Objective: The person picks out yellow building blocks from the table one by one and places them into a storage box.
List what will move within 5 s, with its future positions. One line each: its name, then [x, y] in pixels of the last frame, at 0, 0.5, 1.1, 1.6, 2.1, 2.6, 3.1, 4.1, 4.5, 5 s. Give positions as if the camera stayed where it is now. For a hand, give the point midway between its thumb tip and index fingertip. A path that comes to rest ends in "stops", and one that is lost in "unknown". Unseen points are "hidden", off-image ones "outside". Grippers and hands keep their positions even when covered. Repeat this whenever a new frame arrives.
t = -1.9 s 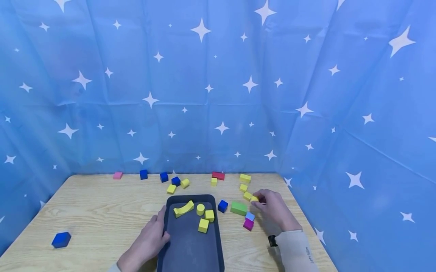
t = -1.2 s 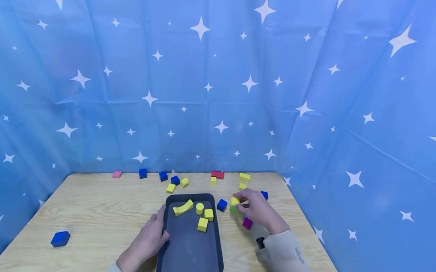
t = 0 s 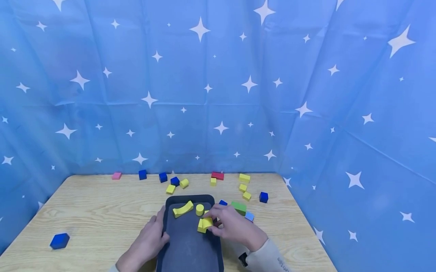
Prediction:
yellow rounded block: [207, 224] [200, 233] [193, 242] stops
right hand: [211, 226] [203, 236] [197, 240] [201, 235] [218, 215] [236, 202] [247, 194] [249, 199] [249, 198] [242, 195]

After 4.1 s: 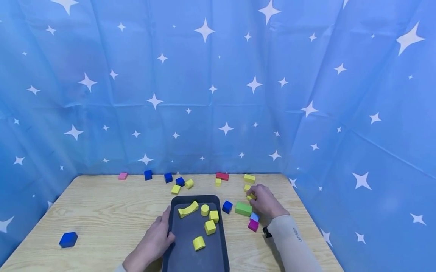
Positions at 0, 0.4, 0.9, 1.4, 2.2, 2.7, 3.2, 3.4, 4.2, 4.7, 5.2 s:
yellow square block: [251, 197] [250, 197] [246, 194] [234, 195] [210, 203] [198, 211] [192, 225] stops
right hand: [254, 200] [254, 199] [247, 196] [236, 198] [212, 207] [199, 217] [194, 224] [194, 223] [209, 205] [221, 193] [237, 187]

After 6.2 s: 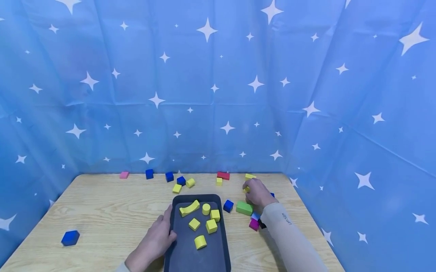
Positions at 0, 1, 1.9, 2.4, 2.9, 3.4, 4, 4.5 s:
yellow square block: [247, 189] [246, 190] [243, 190] [239, 193] [233, 199] [228, 205] [219, 217] [215, 231]
right hand: [251, 192] [249, 193] [245, 191] [240, 195] [235, 201] [229, 206] [222, 220] [216, 236]

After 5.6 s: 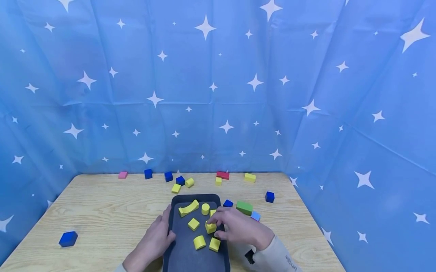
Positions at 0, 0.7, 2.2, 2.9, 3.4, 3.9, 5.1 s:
long yellow rectangular block: [250, 177] [250, 177] [248, 177] [247, 181] [246, 185] [245, 188] [230, 191]
right hand: [216, 232] [225, 211] [252, 177] [254, 183] [252, 187] [251, 189] [234, 192]

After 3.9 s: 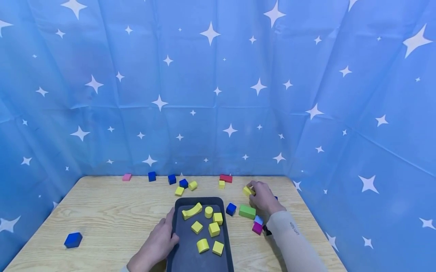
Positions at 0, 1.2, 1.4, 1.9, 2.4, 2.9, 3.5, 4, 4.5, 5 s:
long yellow rectangular block: [249, 191] [233, 194] [227, 195] [211, 205] [195, 217] [185, 228] [187, 242] stops
right hand: [254, 192] [238, 195] [231, 198] [215, 207] [200, 220] [190, 232] [195, 223] [214, 195] [223, 185] [224, 188]

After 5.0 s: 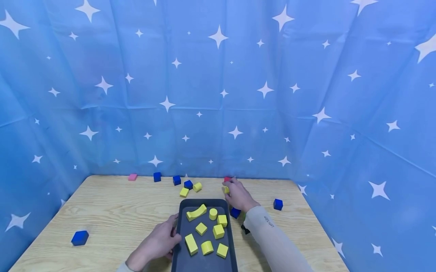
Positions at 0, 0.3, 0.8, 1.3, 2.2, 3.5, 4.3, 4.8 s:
small yellow cube: [225, 190] [228, 194] [229, 194] [228, 195] [224, 202] [219, 208] stops
right hand: [229, 190] [229, 197] [230, 195] [229, 196] [225, 203] [226, 205] [232, 218] [232, 222]

